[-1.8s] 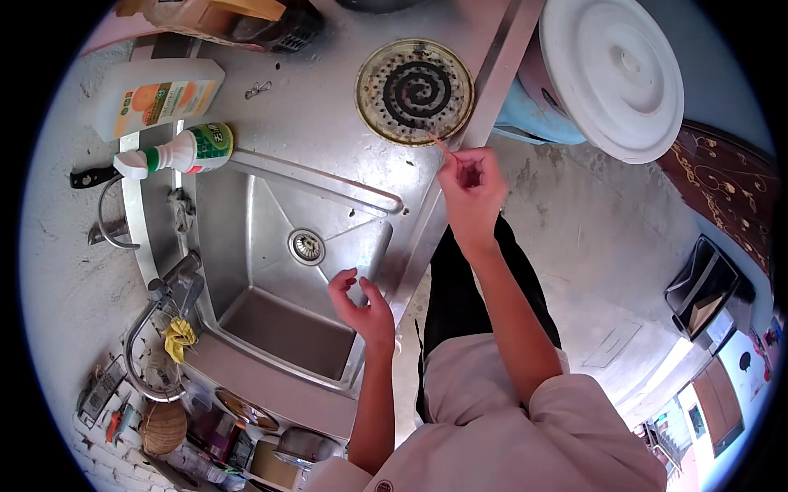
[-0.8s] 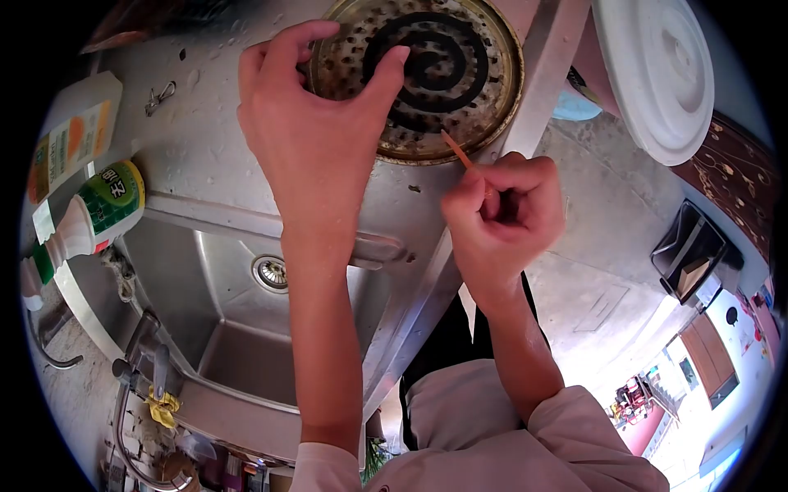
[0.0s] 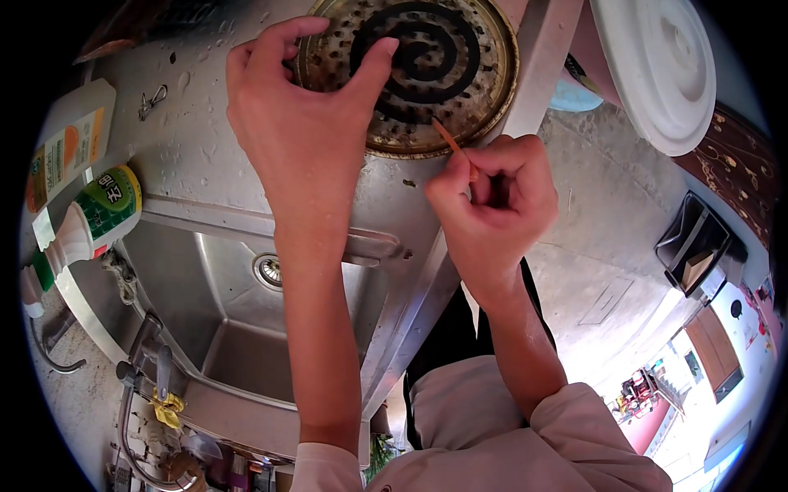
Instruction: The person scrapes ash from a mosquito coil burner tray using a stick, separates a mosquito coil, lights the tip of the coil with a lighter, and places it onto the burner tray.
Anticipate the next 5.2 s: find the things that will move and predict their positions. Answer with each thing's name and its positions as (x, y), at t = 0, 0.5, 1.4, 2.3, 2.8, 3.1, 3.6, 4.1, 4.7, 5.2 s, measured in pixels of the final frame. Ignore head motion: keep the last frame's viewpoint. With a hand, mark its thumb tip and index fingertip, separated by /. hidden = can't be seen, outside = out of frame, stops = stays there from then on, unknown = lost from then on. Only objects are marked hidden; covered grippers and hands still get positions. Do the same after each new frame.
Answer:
small orange stick: (448, 138) (455, 137) (445, 134) (446, 134) (455, 139) (460, 138) (456, 139) (469, 134) (464, 130) (456, 150)
left hand: (385, 50)/(322, 34) (387, 48)/(321, 32) (391, 45)/(325, 24) (386, 46)/(320, 26) (388, 45)/(319, 28) (388, 46)/(319, 28) (389, 46)/(321, 29) (249, 104)/(258, 105) (342, 328)/(342, 318) (373, 343)/(366, 335)
right hand: (449, 155)/(476, 170) (452, 155)/(479, 168) (444, 152)/(472, 168) (447, 153)/(473, 167) (450, 154)/(480, 170) (457, 154)/(488, 170) (457, 157)/(484, 169) (470, 157)/(499, 168) (468, 148)/(491, 149) (467, 161)/(484, 161)

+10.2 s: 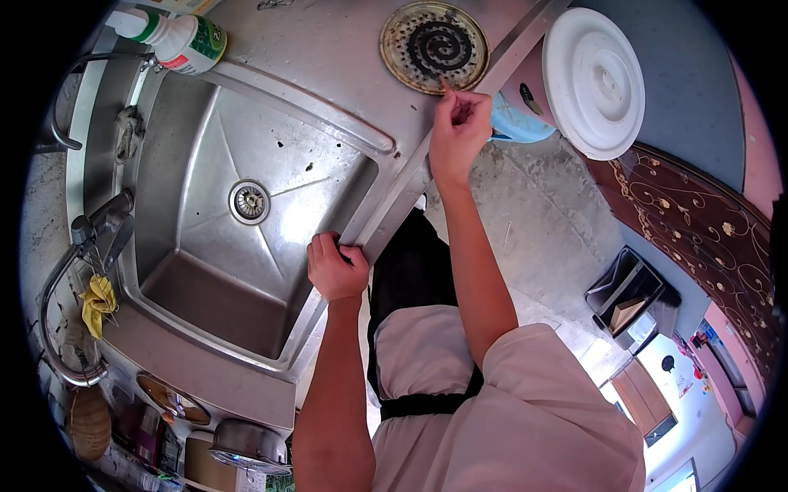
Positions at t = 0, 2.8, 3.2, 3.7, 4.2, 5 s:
small orange stick: (447, 86) (444, 86) (440, 84) (428, 91) (435, 92) (442, 87)
right hand: (446, 94)/(455, 99) (445, 93)/(453, 99) (445, 92)/(452, 98) (429, 100)/(438, 100) (430, 101)/(440, 100) (436, 97)/(445, 100)

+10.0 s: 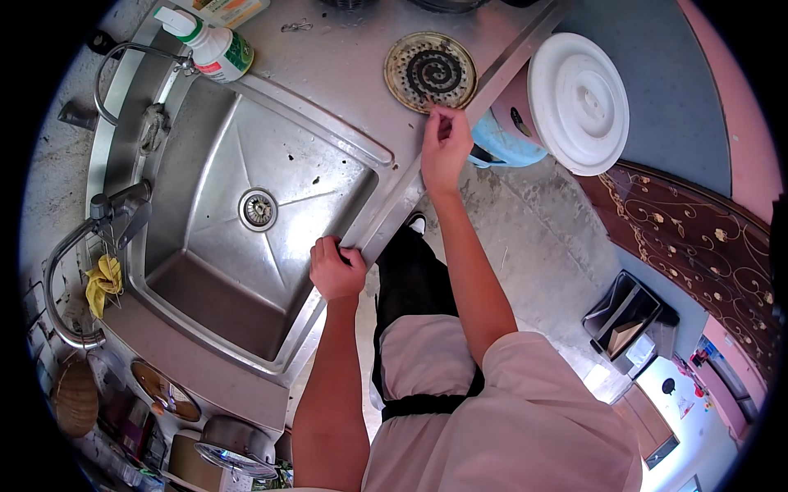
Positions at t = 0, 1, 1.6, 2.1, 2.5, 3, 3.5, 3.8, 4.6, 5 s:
small orange stick: (432, 105) (326, 85) stops
black spiral mosquito coil: (433, 74) (433, 74) (433, 74) (433, 74) (433, 74) (433, 74) (431, 72) (447, 67) (280, 238) (249, 282)
left hand: (344, 250)/(339, 243) (344, 250)/(338, 246) (336, 265)/(312, 254) (347, 357)/(330, 357) (356, 353)/(351, 352) (379, 365)/(378, 362) (383, 365)/(383, 360) (370, 354)/(371, 347) (317, 271)/(329, 264) (258, 316)/(272, 314)
right hand: (433, 113)/(435, 113) (336, 109)/(335, 97) (354, 256)/(359, 249) (349, 248)/(325, 225) (483, 116)/(479, 113) (446, 58)/(446, 52) (444, 56)/(444, 47) (466, 59)/(467, 65) (331, 260)/(337, 263) (311, 58)/(327, 43)

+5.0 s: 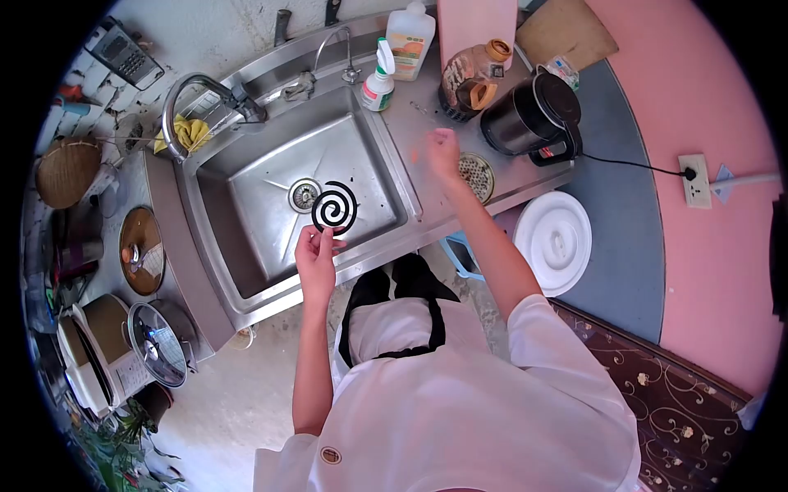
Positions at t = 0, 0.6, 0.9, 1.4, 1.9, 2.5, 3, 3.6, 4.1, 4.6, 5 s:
black spiral mosquito coil: (334, 209) (272, 275) (275, 304) (242, 343) (228, 342) (225, 322) (226, 324) (231, 318) (243, 306) (248, 308) (249, 311)
metal wire clip: (417, 107) (403, 127) (391, 145) (278, 263) (259, 306) (258, 313) (255, 322) (258, 319) (267, 311) (273, 308) (276, 311)
left hand: (327, 227)/(331, 233) (242, 290)/(251, 282) (243, 313)/(246, 306) (219, 364)/(210, 345) (201, 353)/(196, 333) (199, 310)/(203, 297) (201, 311)/(205, 298) (207, 305)/(210, 292) (217, 294)/(223, 281) (223, 296)/(230, 283) (226, 297)/(232, 282)
right hand: (424, 135)/(434, 133) (416, 104)/(419, 109) (401, 144)/(405, 142) (306, 261)/(278, 253) (278, 295)/(258, 294) (258, 305)/(269, 303) (253, 316)/(265, 310) (254, 315)/(267, 307) (264, 307)/(274, 297) (271, 304)/(280, 299) (274, 308)/(282, 301)

